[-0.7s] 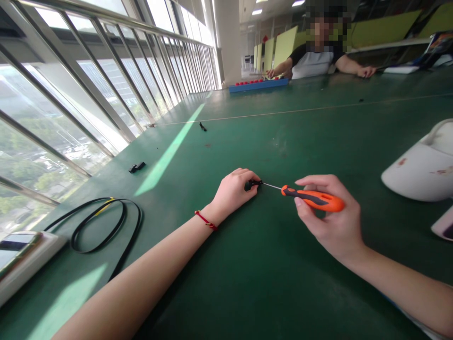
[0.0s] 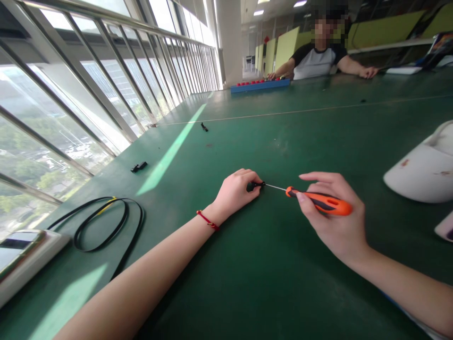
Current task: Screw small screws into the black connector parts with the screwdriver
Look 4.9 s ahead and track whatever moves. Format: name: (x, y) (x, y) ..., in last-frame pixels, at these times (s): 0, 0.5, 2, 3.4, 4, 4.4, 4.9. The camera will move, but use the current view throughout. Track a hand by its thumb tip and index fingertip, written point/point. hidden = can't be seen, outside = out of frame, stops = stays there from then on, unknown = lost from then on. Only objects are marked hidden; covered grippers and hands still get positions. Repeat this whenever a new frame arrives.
orange and black screwdriver: (311, 197) (312, 192) (312, 202) (307, 205) (306, 196) (309, 191) (292, 154)
right hand: (296, 195)/(302, 182) (296, 196)/(308, 174) (293, 197)/(300, 184) (290, 205)/(300, 183) (295, 201)/(308, 183) (294, 184)/(298, 194) (287, 140)/(292, 148)

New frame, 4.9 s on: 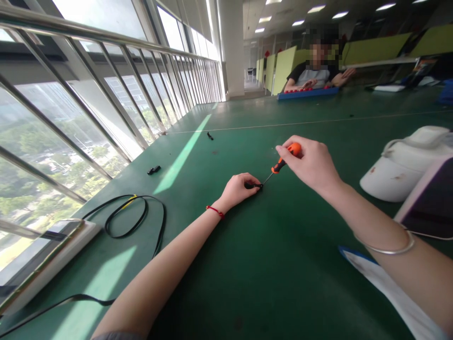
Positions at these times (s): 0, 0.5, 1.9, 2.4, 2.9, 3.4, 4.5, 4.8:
orange and black screwdriver: (282, 161) (276, 160) (283, 166) (280, 164) (283, 164) (280, 166) (279, 186) (279, 182)
black connector part: (254, 185) (259, 189) (260, 190) (260, 189) (259, 190) (260, 190) (259, 188) (264, 189)
right hand: (278, 151)/(282, 157) (270, 151)/(270, 149) (276, 160)/(279, 156) (276, 157)/(277, 154) (274, 154)/(278, 155) (273, 163)/(276, 158) (279, 193)/(273, 189) (275, 193)/(272, 187)

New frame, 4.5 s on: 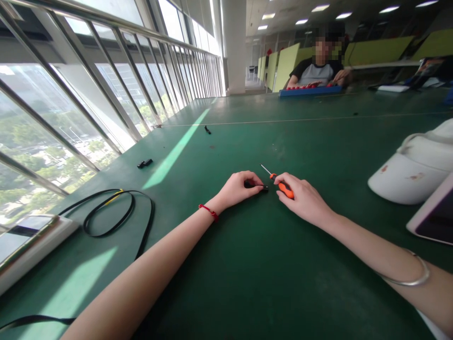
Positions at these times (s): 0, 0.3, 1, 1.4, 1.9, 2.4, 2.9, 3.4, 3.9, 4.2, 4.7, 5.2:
black connector part: (258, 186) (264, 187) (263, 192) (253, 183) (163, 169) (160, 177) stops
left hand: (263, 188)/(263, 188) (262, 187)/(263, 187) (262, 195)/(262, 194) (248, 186)/(250, 185) (163, 174)/(160, 173) (159, 177)/(156, 174) stops

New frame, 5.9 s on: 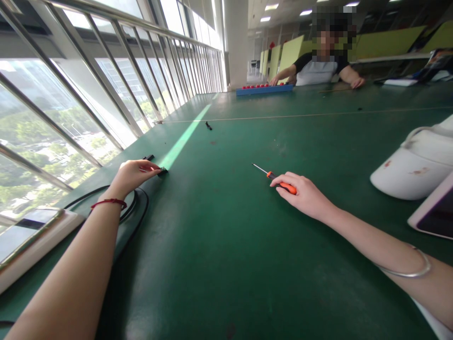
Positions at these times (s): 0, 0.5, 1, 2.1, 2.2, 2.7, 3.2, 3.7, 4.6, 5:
orange and black screwdriver: (279, 181) (278, 181) (283, 180) (318, 200) (317, 200) (316, 198) (316, 190) (318, 201) (318, 199) (315, 202)
black connector part: (162, 171) (162, 171) (232, 171) (259, 182) stops
left hand: (161, 173)/(158, 172) (163, 174)/(158, 173) (230, 174)/(230, 172) (263, 184)/(266, 183) stops
right hand: (278, 189)/(271, 189) (278, 189)/(271, 189) (278, 187)/(275, 183) (310, 201)/(308, 200) (309, 201)/(307, 200) (309, 197)/(308, 198) (309, 196)/(316, 184) (309, 198)/(316, 181) (307, 199)/(307, 192) (304, 201)/(300, 199)

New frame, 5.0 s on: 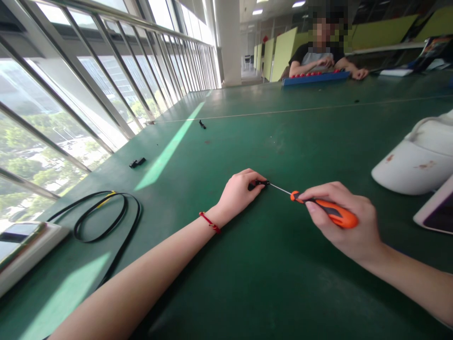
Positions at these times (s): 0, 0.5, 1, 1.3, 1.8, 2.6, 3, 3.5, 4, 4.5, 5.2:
orange and black screwdriver: (317, 205) (338, 226) (369, 257) (328, 208) (320, 203) (319, 198) (322, 193) (290, 151) (287, 148) (295, 150) (291, 150)

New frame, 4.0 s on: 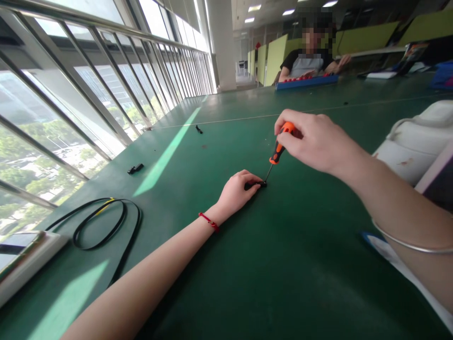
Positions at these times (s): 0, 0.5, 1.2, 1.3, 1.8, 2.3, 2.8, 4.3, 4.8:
right hand: (275, 135)/(280, 141) (279, 141)/(282, 140) (275, 146)/(280, 139) (274, 142)/(282, 143) (279, 144)/(278, 139) (276, 141)/(277, 139) (277, 143)/(281, 141) (278, 143)/(277, 133) (276, 140)/(281, 143)

